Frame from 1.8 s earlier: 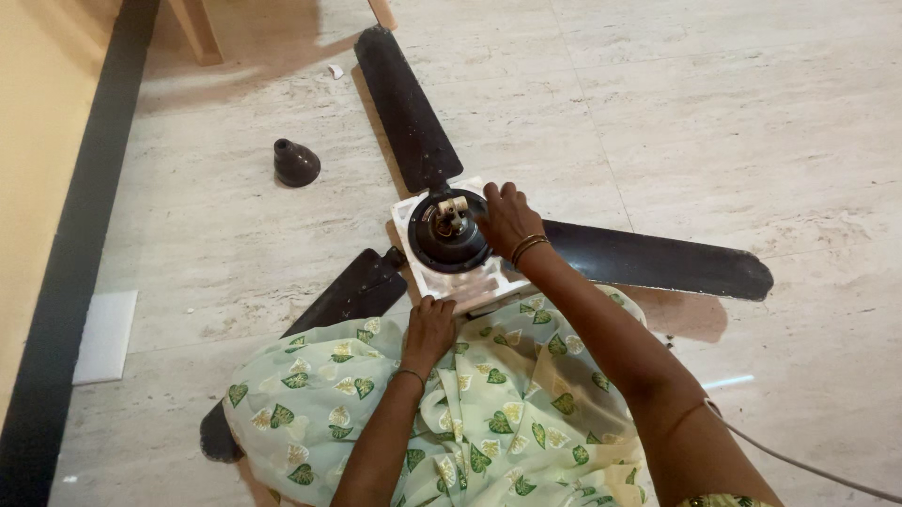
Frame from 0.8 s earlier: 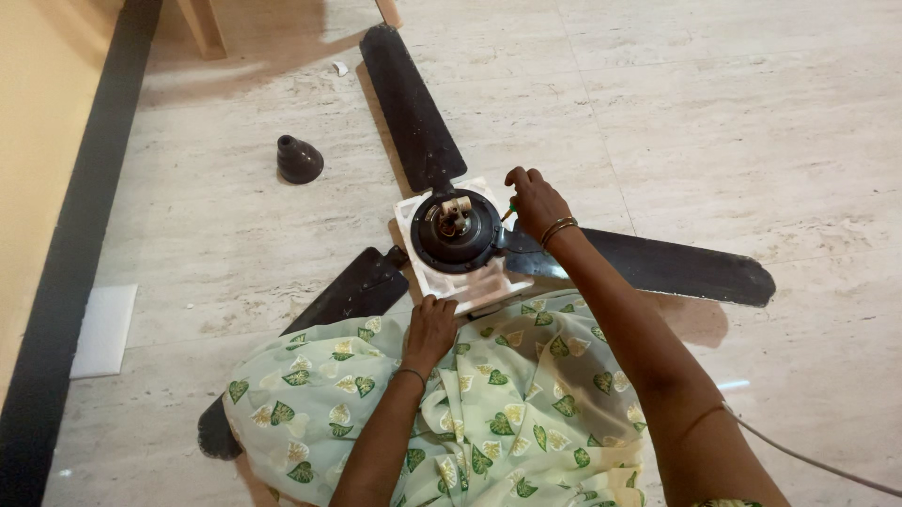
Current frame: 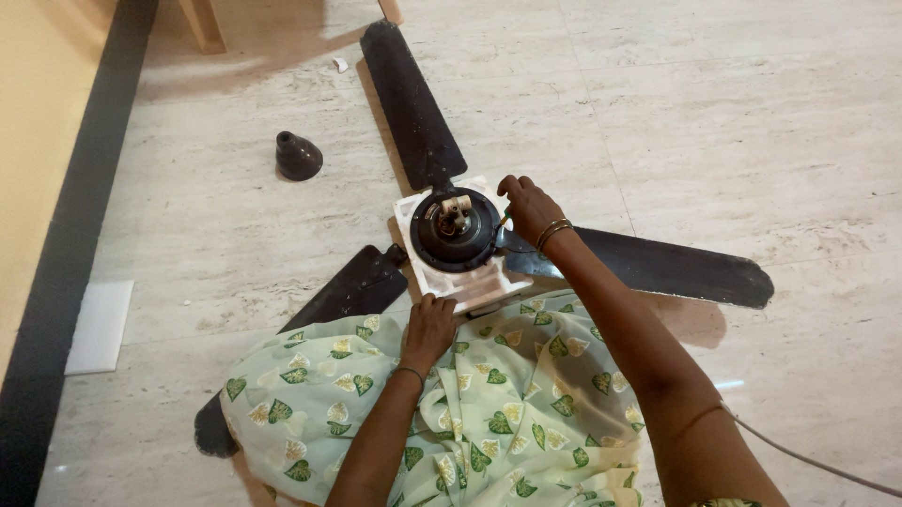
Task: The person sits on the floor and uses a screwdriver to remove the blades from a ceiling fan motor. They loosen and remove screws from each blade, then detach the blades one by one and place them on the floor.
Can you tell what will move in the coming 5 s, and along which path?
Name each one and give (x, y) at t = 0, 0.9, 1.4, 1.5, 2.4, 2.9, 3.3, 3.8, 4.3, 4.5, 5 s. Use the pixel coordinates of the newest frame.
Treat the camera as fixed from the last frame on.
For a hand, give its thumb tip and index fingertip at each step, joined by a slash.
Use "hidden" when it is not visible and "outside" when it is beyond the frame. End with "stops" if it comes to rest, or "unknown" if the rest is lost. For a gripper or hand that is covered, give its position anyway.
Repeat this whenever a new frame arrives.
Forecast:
green-handled screwdriver: (506, 214) (504, 211) (503, 209) (504, 211) (507, 214) (517, 199) (515, 205) (508, 216) stops
right hand: (509, 209)/(505, 191) (494, 206)/(488, 200) (509, 206)/(501, 192) (515, 210)/(503, 193) (510, 209)/(504, 191) (515, 191)/(525, 148) (512, 196)/(518, 163) (513, 199)/(510, 186) (503, 213)/(503, 193) (510, 212)/(502, 198) (516, 207)/(512, 189)

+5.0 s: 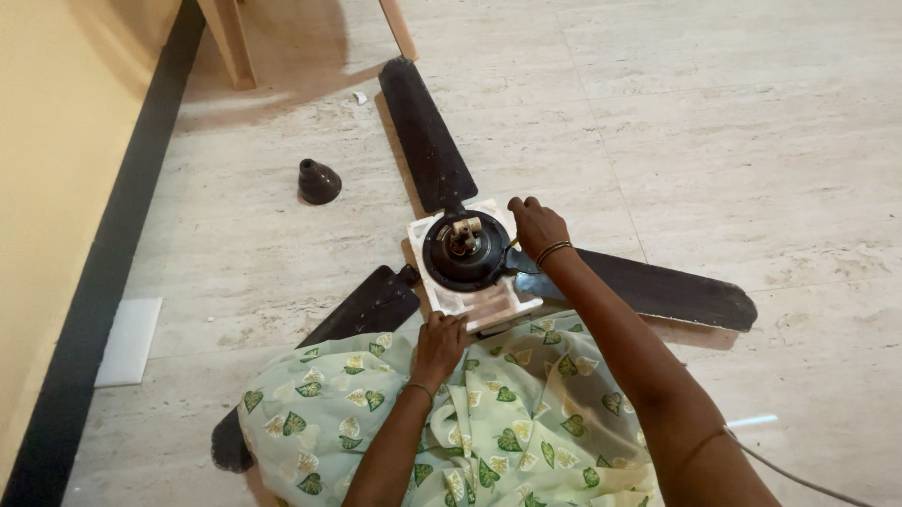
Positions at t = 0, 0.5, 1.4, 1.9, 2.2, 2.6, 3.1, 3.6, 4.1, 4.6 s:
green-handled screwdriver: (514, 239) (522, 246) (494, 341) (494, 341) (494, 341) (494, 341) (487, 346) (487, 317) (538, 255) (539, 254)
left hand: (465, 329)/(466, 317) (462, 325)/(463, 325) (463, 342)/(454, 311) (466, 343)/(453, 311) (466, 344)/(452, 312) (470, 369)/(468, 358) (464, 358)/(461, 350) (447, 334)/(446, 327) (461, 343)/(453, 321) (464, 347)/(455, 325)
right hand: (520, 225)/(516, 208) (544, 253)/(534, 241) (501, 264)/(511, 261) (505, 263)/(510, 261) (505, 264)/(511, 261) (509, 265)/(510, 260) (526, 279)/(524, 271) (521, 298)/(512, 286) (548, 255)/(555, 240) (550, 255)/(556, 239)

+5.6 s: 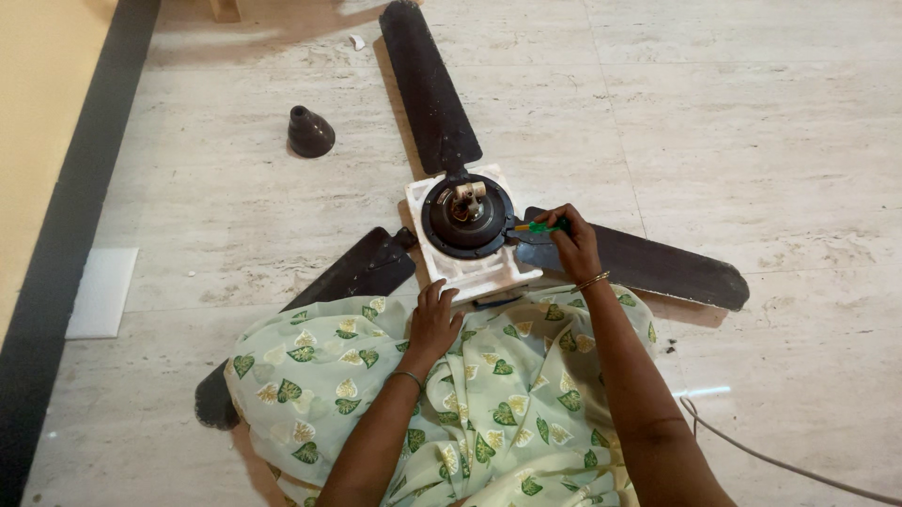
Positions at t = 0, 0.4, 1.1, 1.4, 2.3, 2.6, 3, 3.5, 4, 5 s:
green-handled screwdriver: (538, 227) (538, 230) (522, 214) (516, 217) (522, 216) (521, 212) (520, 215) (519, 215) (522, 202) (520, 204)
right hand: (554, 232)/(552, 226) (552, 237)/(548, 231) (521, 197)/(533, 196) (516, 204)/(529, 202) (522, 196)/(535, 196) (522, 194)/(536, 193) (520, 194)/(535, 194) (528, 204)/(518, 202) (518, 188)/(526, 174) (514, 204)/(510, 184)

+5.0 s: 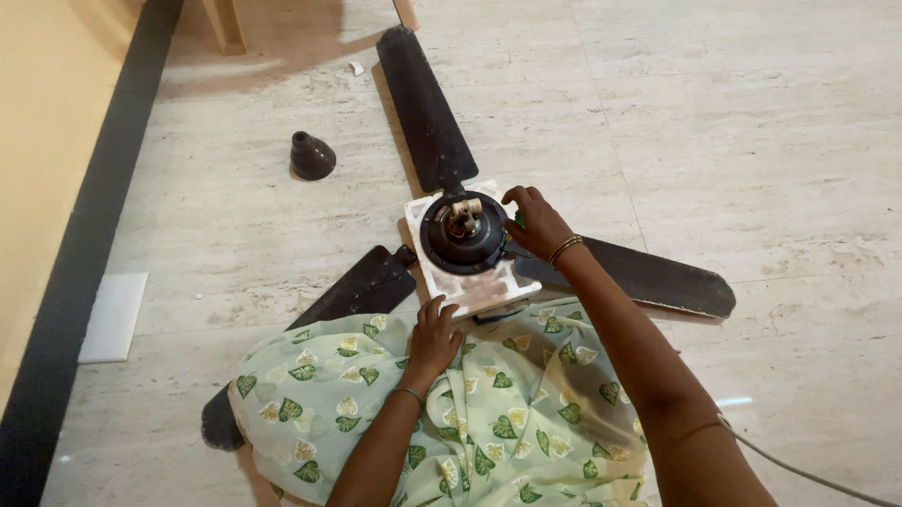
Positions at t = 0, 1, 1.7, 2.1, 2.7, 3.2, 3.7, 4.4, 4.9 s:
green-handled screwdriver: (517, 221) (521, 233) (525, 242) (516, 255) (497, 311) (489, 328) stops
right hand: (511, 221)/(507, 201) (529, 226)/(512, 203) (541, 238)/(540, 234) (531, 253)/(525, 252) (505, 308)/(500, 303) (497, 279)/(500, 274) (503, 242)/(511, 242) (508, 246)/(511, 243) (505, 247)/(512, 232)

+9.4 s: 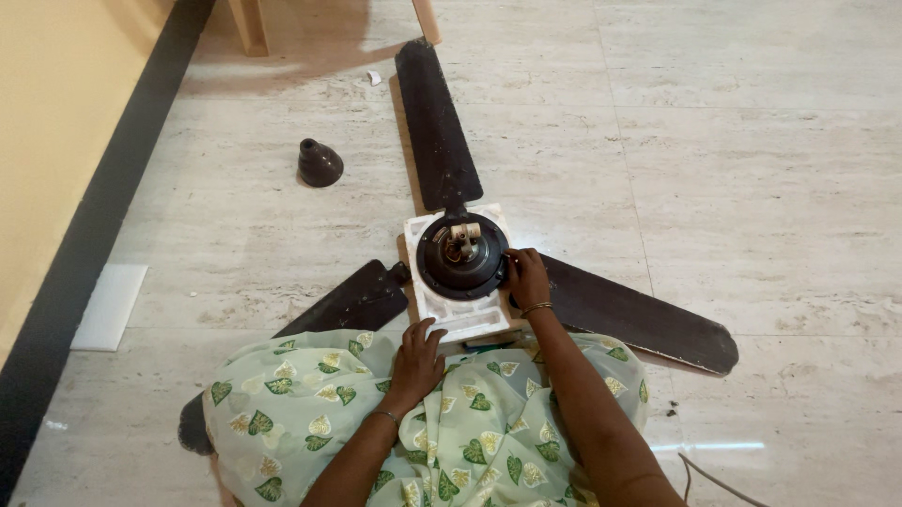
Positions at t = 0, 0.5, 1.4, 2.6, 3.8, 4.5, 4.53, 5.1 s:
right hand: (508, 259)/(507, 254) (506, 258)/(510, 254) (512, 262)/(514, 264) (495, 272)/(504, 269) stops

